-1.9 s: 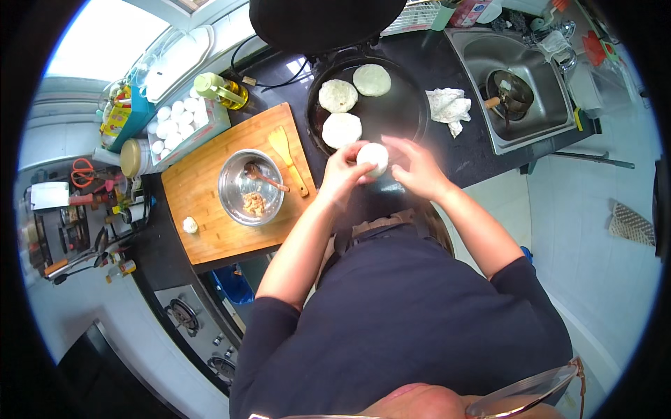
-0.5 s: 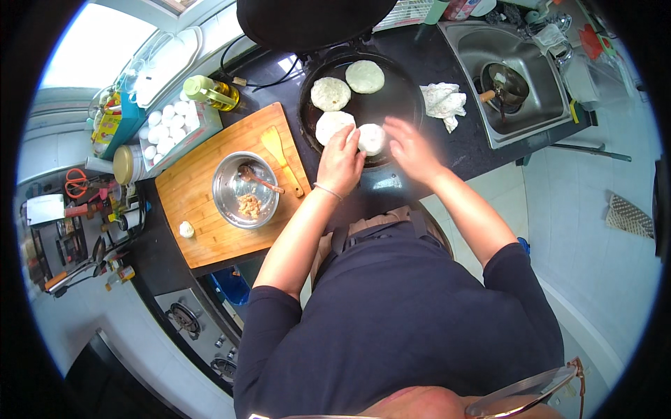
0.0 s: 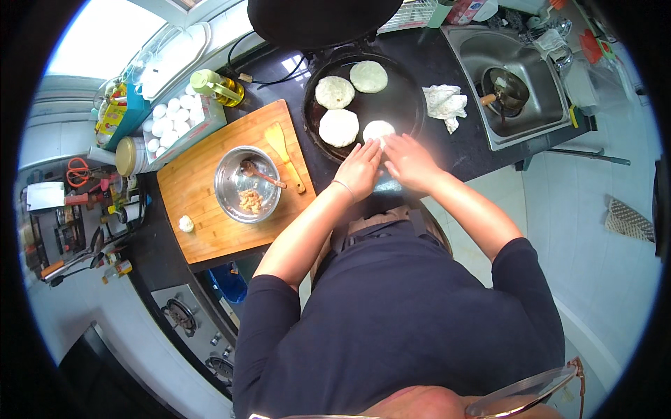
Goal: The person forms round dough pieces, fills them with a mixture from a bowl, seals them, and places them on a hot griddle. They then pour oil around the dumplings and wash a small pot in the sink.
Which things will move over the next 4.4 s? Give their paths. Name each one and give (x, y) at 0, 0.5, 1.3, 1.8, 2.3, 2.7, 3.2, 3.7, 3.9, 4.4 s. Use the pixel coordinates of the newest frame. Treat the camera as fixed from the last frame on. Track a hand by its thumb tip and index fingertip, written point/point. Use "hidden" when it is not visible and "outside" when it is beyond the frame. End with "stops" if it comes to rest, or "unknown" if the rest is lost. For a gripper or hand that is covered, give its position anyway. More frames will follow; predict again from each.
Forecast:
white dough piece: (186, 223) (186, 223) (186, 223) (186, 223) (197, 212) (197, 224) (192, 230) (185, 239) hidden hidden
left hand: (379, 173)/(381, 148) (379, 166)/(376, 138) (372, 158)/(368, 139) (323, 184)/(320, 170) (202, 214)/(186, 212) (202, 225)/(196, 214) (161, 226)/(179, 190) (138, 236)/(162, 187) (141, 232)/(162, 184) (145, 245)/(169, 194)
right hand: (389, 162)/(385, 143) (389, 156)/(383, 135) (395, 148)/(389, 133) (369, 142)/(361, 134) (241, 237)/(237, 232) (198, 233)/(199, 209) (161, 237)/(148, 207) (160, 224)/(146, 187) (165, 279)/(142, 240) (155, 239)/(135, 204)

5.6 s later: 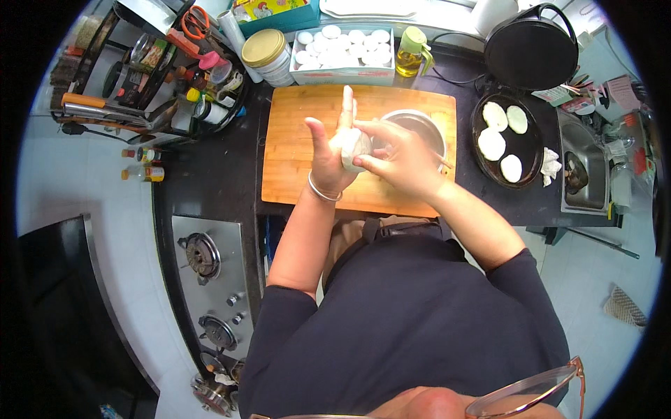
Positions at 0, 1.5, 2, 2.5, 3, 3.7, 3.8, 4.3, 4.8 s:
white dough piece: (351, 148) (359, 166) (356, 152) (377, 195) (382, 183) (375, 173) (377, 167) (380, 159) (386, 160)
steel mixing bowl: (413, 136) (413, 136) (413, 136) (413, 136) (409, 147) (401, 148) stops
clump of chopped filling: (393, 163) (393, 163) (393, 163) (393, 163) (386, 163) (381, 151) (383, 153) (379, 160) (386, 160)
left hand: (304, 120)/(354, 94) (347, 155)/(351, 141) (335, 148)/(355, 129) (380, 184)/(386, 183) (383, 176)/(390, 173) (353, 157)/(376, 152) (358, 148)/(386, 143) (369, 140)/(383, 131) (367, 141)/(388, 137)
right hand: (359, 160)/(360, 124) (372, 170)/(372, 160) (376, 142)/(373, 142) (397, 160)/(395, 151) (385, 164)/(387, 164) (381, 149)/(384, 143) (377, 157)/(383, 143) (388, 171)/(382, 148) (383, 170)/(386, 134)

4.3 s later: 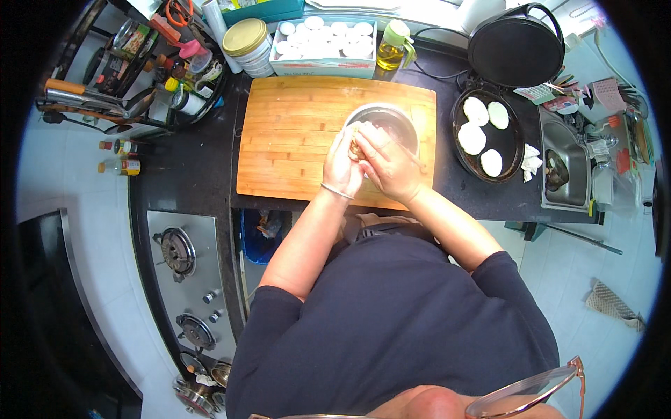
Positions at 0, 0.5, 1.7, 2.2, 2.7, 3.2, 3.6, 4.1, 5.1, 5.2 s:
white dough piece: (358, 149) (363, 148) (352, 179) (346, 178) (348, 188) (356, 179) (355, 181) (343, 187) (357, 191) (359, 188)
steel mixing bowl: (382, 138) (382, 138) (379, 139) (371, 135) (372, 136) (372, 136) (367, 137) (367, 137) (378, 143) (385, 144)
clump of chopped filling: (356, 150) (363, 151) (351, 180) (345, 178) (348, 188) (356, 179) (354, 180) (341, 187) (356, 191) (358, 188)
left hand: (347, 131)/(361, 122) (345, 133)/(366, 128) (339, 167)/(352, 161) (335, 166)/(348, 159) (340, 176)/(349, 173) (343, 169)/(357, 164) (341, 168)/(357, 163) (341, 174)/(346, 171) (347, 179)/(355, 176) (350, 177)/(359, 174)
right hand: (365, 163)/(360, 138) (361, 162)/(364, 124) (364, 161)/(355, 156) (363, 167)/(353, 161) (367, 159)/(361, 157) (359, 160)/(359, 163) (359, 168)/(355, 167) (347, 200)/(344, 176) (387, 156)/(388, 154) (388, 159)/(390, 159)

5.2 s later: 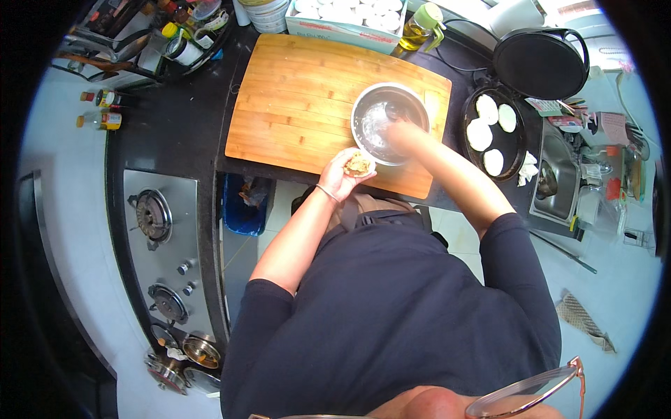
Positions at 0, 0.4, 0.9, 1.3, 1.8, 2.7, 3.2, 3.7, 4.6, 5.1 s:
white dough piece: (359, 164) (362, 164) (360, 167) (359, 168) (345, 169) (369, 124) (370, 131) (386, 139) (374, 147) (377, 144)
steel mixing bowl: (391, 124) (409, 142) (412, 161) (410, 161) (409, 154) stops
clump of chopped filling: (358, 164) (361, 165) (360, 167) (358, 168) (344, 169) (369, 128) (370, 132) (386, 141) (371, 146) (374, 141)
left hand: (350, 152)/(360, 150) (354, 150)/(366, 147) (354, 153)/(364, 150) (354, 152)/(365, 151) (335, 152)/(350, 149) (352, 112)/(375, 100) (353, 118)/(373, 111) (385, 137)/(391, 121) (372, 146)/(374, 129) (382, 149)/(378, 132)
right hand: (390, 139)/(391, 139) (392, 154)/(393, 161) (388, 165)/(387, 171) (385, 155)/(377, 161) (368, 168)/(356, 163) (379, 135)/(379, 119) (397, 129)/(392, 109) (390, 161)/(398, 127) (382, 165)/(390, 139) (391, 163)/(398, 151)

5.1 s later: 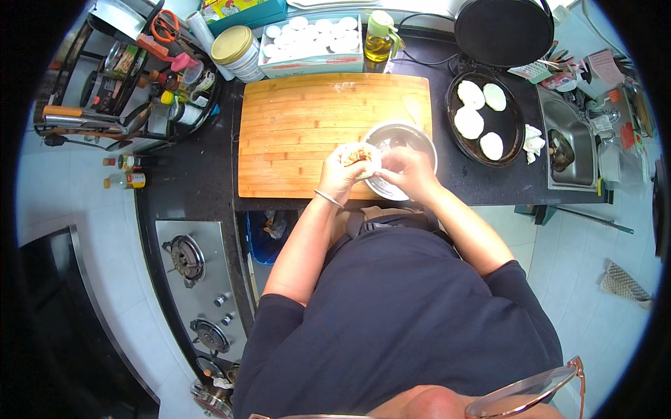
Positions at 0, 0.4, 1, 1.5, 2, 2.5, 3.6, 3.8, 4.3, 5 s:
white dough piece: (362, 159) (364, 164) (364, 165) (365, 167) (371, 173) (365, 164) (365, 162) (364, 161) (367, 159) (368, 155)
clump of chopped filling: (359, 157) (361, 167) (362, 161) (363, 164) (369, 170) (358, 161) (365, 160) (360, 157) (362, 156) (362, 151)
left hand: (368, 163)/(363, 148) (361, 156)/(362, 141) (370, 165)/(369, 153) (373, 170)/(373, 155) (378, 178)/(380, 162) (372, 161)/(374, 147) (361, 147)/(365, 141) (370, 159)/(367, 148) (374, 159)/(377, 150) (373, 155)/(376, 135)

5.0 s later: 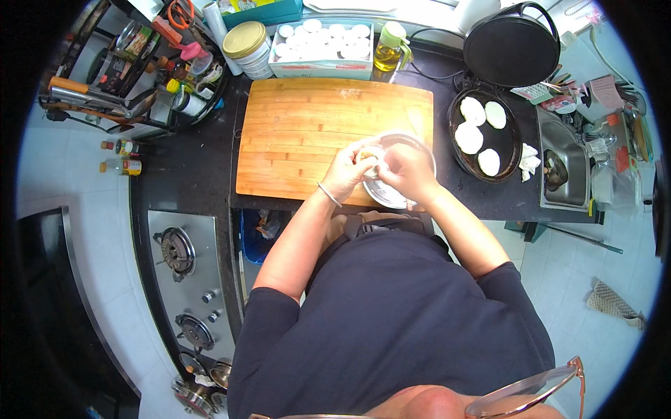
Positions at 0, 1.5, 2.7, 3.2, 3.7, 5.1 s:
white dough piece: (371, 161) (369, 163) (368, 173) (368, 152) (366, 150) (363, 140)
left hand: (376, 162)/(380, 142) (374, 163)/(374, 149) (362, 149)/(376, 154) (360, 118)/(385, 132) (357, 121)/(371, 129) (347, 112)/(368, 120)
right hand: (383, 168)/(390, 164) (382, 169)/(386, 164) (376, 177)/(374, 161) (382, 157)/(387, 150) (370, 157)/(374, 148) (371, 166)/(370, 145)

